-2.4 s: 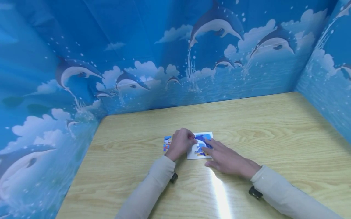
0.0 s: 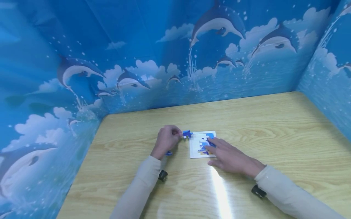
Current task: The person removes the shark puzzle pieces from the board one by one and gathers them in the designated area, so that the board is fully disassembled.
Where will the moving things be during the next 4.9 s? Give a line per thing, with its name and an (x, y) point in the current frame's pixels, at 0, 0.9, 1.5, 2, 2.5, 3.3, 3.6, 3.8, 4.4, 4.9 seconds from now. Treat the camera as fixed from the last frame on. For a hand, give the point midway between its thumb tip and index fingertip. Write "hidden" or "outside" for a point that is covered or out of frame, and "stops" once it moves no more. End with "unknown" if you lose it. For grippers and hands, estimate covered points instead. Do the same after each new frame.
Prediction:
dark blue shark puzzle piece: (187, 134) (179, 138) stops
left hand: (181, 135) (174, 138) (174, 137) (176, 136) (189, 138) (202, 142) stops

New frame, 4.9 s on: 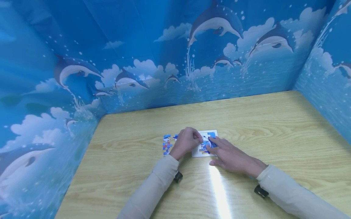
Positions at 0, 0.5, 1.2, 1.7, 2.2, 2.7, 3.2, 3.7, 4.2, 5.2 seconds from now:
blue and white puzzle piece: (205, 142) (199, 140) (187, 140) (180, 142) (177, 145) (178, 145) (178, 145) (178, 145) (179, 146) hidden
left hand: (202, 141) (195, 138) (184, 138) (177, 140) (173, 142) (174, 143) (175, 143) (175, 143) (179, 143) (201, 150)

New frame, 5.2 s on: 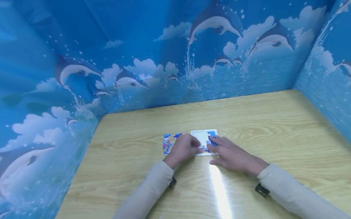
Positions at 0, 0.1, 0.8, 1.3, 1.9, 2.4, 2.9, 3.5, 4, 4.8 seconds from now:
white square puzzle board: hidden (205, 142) (204, 143) (204, 142) (205, 142) (205, 142) (205, 142) (207, 142) (209, 142) (213, 142)
blue, white and orange puzzle piece: (205, 150) (205, 150) (205, 149) (206, 149) (205, 149) (206, 149) (205, 148) (196, 148) (185, 149) (178, 152)
left hand: (201, 149) (202, 149) (202, 150) (202, 150) (202, 149) (203, 147) (202, 147) (192, 145) (182, 146) (174, 150)

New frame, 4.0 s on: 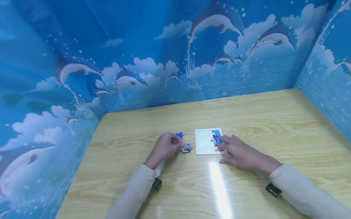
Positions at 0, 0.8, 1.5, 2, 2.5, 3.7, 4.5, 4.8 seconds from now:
blue, white and orange puzzle piece: (186, 148) (179, 151) stops
light blue corner puzzle piece: (216, 133) (216, 133) (216, 133) (216, 133) (216, 133) (224, 134) stops
left hand: (182, 145) (174, 150) (175, 151) (181, 146) (197, 140) (218, 139) stops

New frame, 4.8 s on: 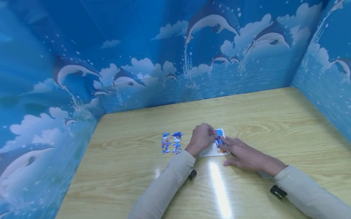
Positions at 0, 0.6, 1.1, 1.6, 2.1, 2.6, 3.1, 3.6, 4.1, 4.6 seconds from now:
light blue corner puzzle piece: (219, 133) (213, 132) (203, 131) (193, 131) (188, 134) stops
left hand: (216, 137) (211, 135) (201, 133) (191, 133) (186, 136) (185, 137) (187, 136) (203, 139) (213, 142) (214, 143)

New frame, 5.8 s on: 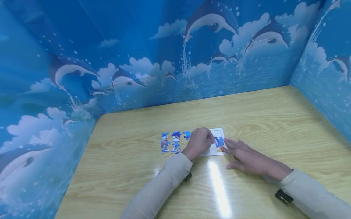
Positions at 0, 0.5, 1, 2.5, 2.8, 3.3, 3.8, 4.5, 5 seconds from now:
two-tone blue puzzle piece: (219, 141) (219, 141) (217, 140) (188, 141) stops
left hand: (213, 141) (214, 141) (211, 140) (183, 143) (182, 144) (184, 144) (184, 143) (199, 143) (213, 145)

